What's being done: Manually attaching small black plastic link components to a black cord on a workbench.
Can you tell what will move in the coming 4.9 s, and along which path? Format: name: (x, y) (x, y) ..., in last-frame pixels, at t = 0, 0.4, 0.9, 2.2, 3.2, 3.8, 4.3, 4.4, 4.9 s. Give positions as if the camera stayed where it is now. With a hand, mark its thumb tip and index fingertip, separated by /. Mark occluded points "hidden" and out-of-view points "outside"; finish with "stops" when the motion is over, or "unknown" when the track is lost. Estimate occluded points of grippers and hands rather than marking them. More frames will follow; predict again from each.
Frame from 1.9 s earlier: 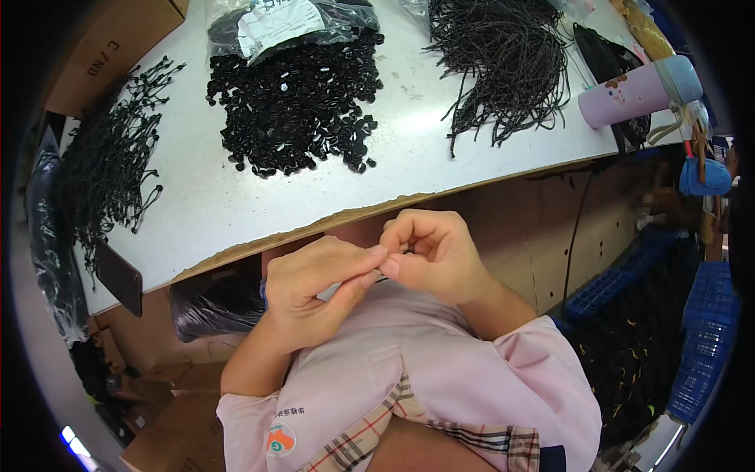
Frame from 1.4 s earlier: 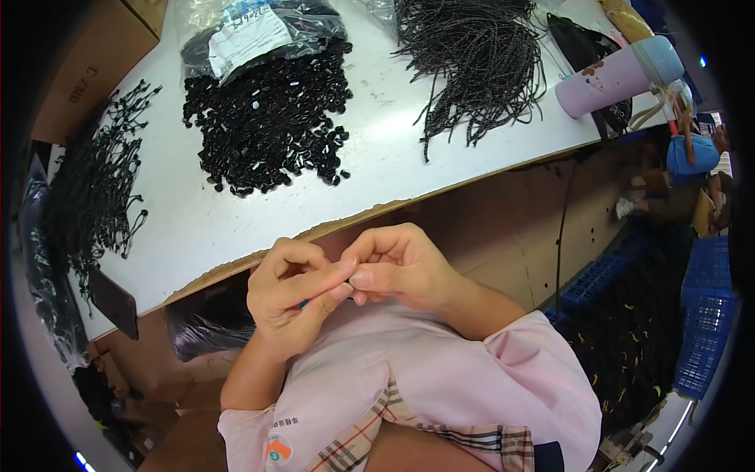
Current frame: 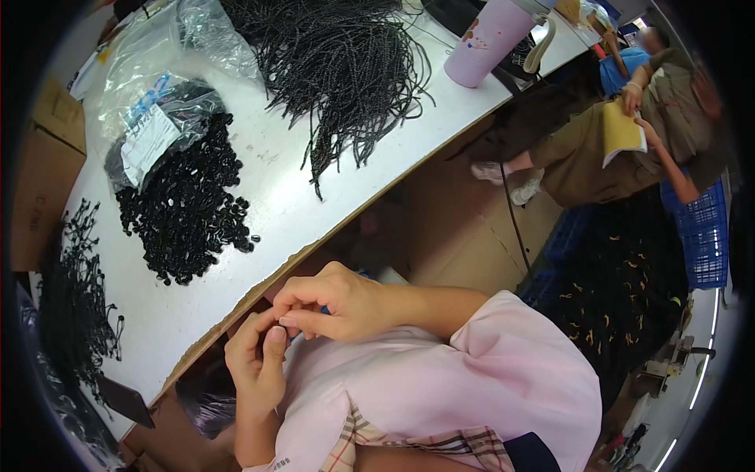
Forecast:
black braided cord: (281, 324) hidden hidden hidden (278, 337) (194, 319) hidden hidden hidden
black braided cord: hidden hidden hidden hidden hidden hidden (311, 155) (306, 154) (288, 243)
left hand: (278, 325)/(279, 306) (271, 327)/(276, 323) (257, 318)/(278, 341) (273, 353)/(260, 339) (274, 332)/(266, 330) (172, 331)/(168, 334) (168, 283)/(163, 280) (167, 283)/(164, 281) (240, 324)/(239, 305)
right hand: (290, 323)/(284, 320) (279, 321)/(279, 315) (284, 349)/(285, 335) (282, 359)/(285, 340) (292, 330)/(285, 314) (295, 286)/(276, 273) (324, 146)/(322, 145) (321, 149)/(316, 146) (270, 319)/(259, 312)

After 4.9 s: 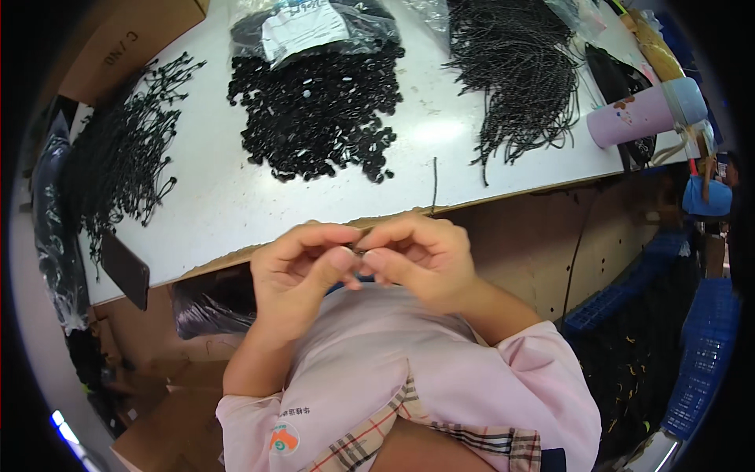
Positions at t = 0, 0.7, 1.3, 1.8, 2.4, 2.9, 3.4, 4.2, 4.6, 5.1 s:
black braided cord: (434, 195) (431, 197) (421, 202) (416, 224) (370, 269) (386, 256) (390, 270) (384, 279) (381, 284) (382, 269)
small black plastic link: (357, 251) (379, 273) (372, 279) (369, 282) hidden hidden hidden hidden hidden hidden
left hand: (342, 251)/(347, 230) (373, 278)/(379, 247) (375, 284)/(377, 258) (339, 301)/(336, 278) (365, 250)/(373, 224) (367, 269)/(375, 250) (379, 293)/(375, 292) (361, 277)/(355, 279) (378, 284)/(380, 272) (372, 271)/(370, 266)
right hand: (374, 259)/(365, 246) (393, 266)/(391, 262) (389, 268)/(380, 260) (379, 282)/(370, 267) (387, 263)/(375, 258) (391, 269)/(384, 248) (399, 262)/(398, 261) (378, 275)/(385, 268) (393, 286)/(392, 273) (401, 273)/(394, 263)

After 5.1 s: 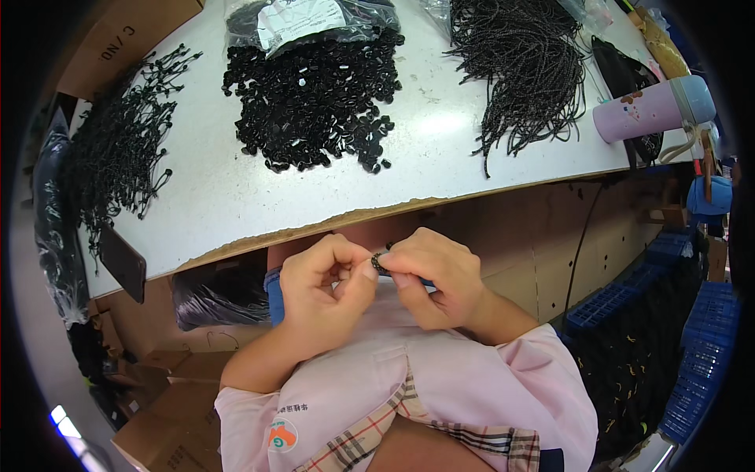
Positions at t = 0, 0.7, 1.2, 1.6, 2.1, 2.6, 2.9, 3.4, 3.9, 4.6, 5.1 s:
black braided cord: hidden hidden (476, 131) (406, 196) (419, 189) (409, 192) (409, 194) (398, 203) (347, 283) (371, 261) (386, 248)
small black plastic link: hidden hidden hidden hidden (384, 251) (387, 256) (388, 259) (383, 271) (376, 269) hidden hidden
left hand: (368, 264)/(366, 259) (337, 268)/(330, 264) (261, 162)/(255, 160) (257, 174)/(253, 170) (373, 255)/(383, 231) (376, 264)/(389, 237) (382, 268)/(389, 237) (376, 274)/(390, 250) (309, 300)/(311, 277) (375, 247)/(383, 209) (380, 261)/(380, 251)
right hand: (398, 267)/(390, 256) (406, 259)/(399, 238) (493, 136)/(492, 127) (415, 207)/(417, 198) (401, 251)/(398, 244) (398, 257)/(399, 254) (404, 252)/(399, 246) (395, 271)/(380, 261) (381, 282)/(379, 271) (395, 256)/(383, 241) (398, 252)/(391, 243)

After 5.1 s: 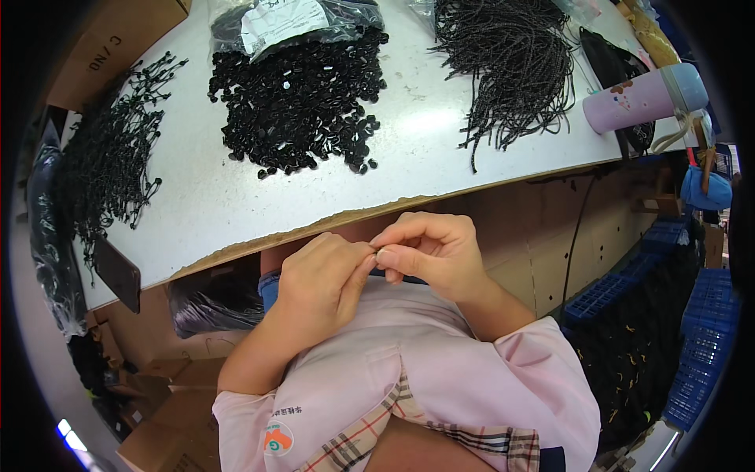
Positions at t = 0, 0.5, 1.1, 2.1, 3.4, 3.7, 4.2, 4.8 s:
black braided cord: (375, 249) (383, 249) (372, 232) (377, 298) (389, 278) (280, 227) hidden hidden
left hand: (370, 262)/(370, 252) (358, 262)/(355, 274) (377, 260)/(379, 273) (373, 291)/(377, 274) (387, 288)/(380, 279) (250, 228)/(244, 227) (264, 175)/(250, 171) (308, 226)/(306, 210)
right hand: (388, 253)/(380, 244) (410, 246)/(411, 238) (384, 288)/(389, 274) (387, 287)/(387, 274) (397, 268)/(406, 245) (400, 238)/(394, 216) (494, 112)/(499, 101) (366, 237)/(354, 224)

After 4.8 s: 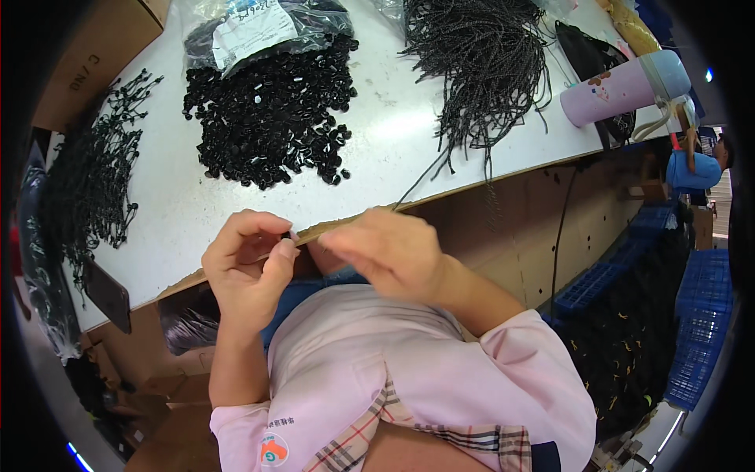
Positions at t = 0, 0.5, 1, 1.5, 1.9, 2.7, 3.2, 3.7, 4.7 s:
black braided cord: (415, 185) (411, 188) (412, 194) (418, 187) (431, 177) (416, 156) (357, 260) (353, 270) (346, 286)
small black plastic link: (287, 236) (323, 250) (334, 256) (340, 256) hidden hidden hidden hidden hidden
left hand: (284, 242)/(280, 226) (320, 263)/(319, 233) (332, 266)/(331, 241) (340, 263)/(335, 240) (350, 244)/(360, 224) (391, 143)/(392, 174) (296, 262)/(307, 267) (289, 276)/(298, 277) (338, 301)/(340, 304)
right hand: (341, 249)/(327, 238) (345, 251)/(339, 243) (356, 262)/(355, 256) (356, 250)/(354, 244) (367, 238)/(349, 234) (402, 108)/(408, 111) (347, 276)/(326, 260) (320, 306)/(307, 302) (354, 269)/(349, 267)

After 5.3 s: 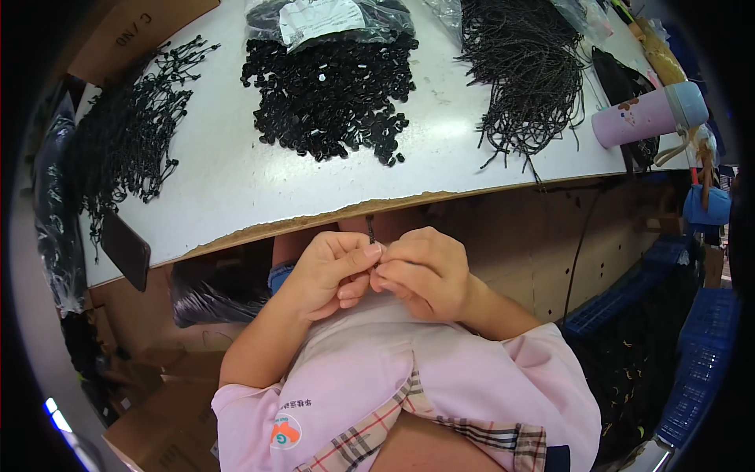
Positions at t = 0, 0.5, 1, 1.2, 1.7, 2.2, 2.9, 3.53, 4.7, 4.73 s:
black braided cord: (372, 232) (384, 289) (383, 259) (386, 254) (384, 266) (221, 165) hidden hidden hidden hidden
small black plastic link: (369, 218) hidden hidden hidden hidden (248, 170) hidden hidden hidden hidden
black braided cord: hidden hidden hidden hidden hidden hidden (461, 169) (437, 182) stops
small black plastic link: hidden hidden hidden hidden hidden hidden hidden (380, 240) (393, 260) (393, 261)
left hand: (371, 245)/(377, 271) (376, 276)/(376, 262) (374, 264)/(368, 253) (380, 253)/(380, 248) (392, 263)/(384, 258) (206, 174)/(197, 168) (312, 161)/(312, 155) (375, 253)/(382, 225) (381, 260)/(391, 233) (381, 260)/(391, 233)
right hand: (386, 277)/(388, 269) (390, 273)/(396, 270) (397, 266)/(393, 253) (397, 262)/(391, 250) (403, 263)/(405, 245) (421, 226)/(415, 207) (378, 216)/(372, 211) (395, 241)/(391, 233) (400, 244)/(398, 240) (400, 245)/(398, 241)

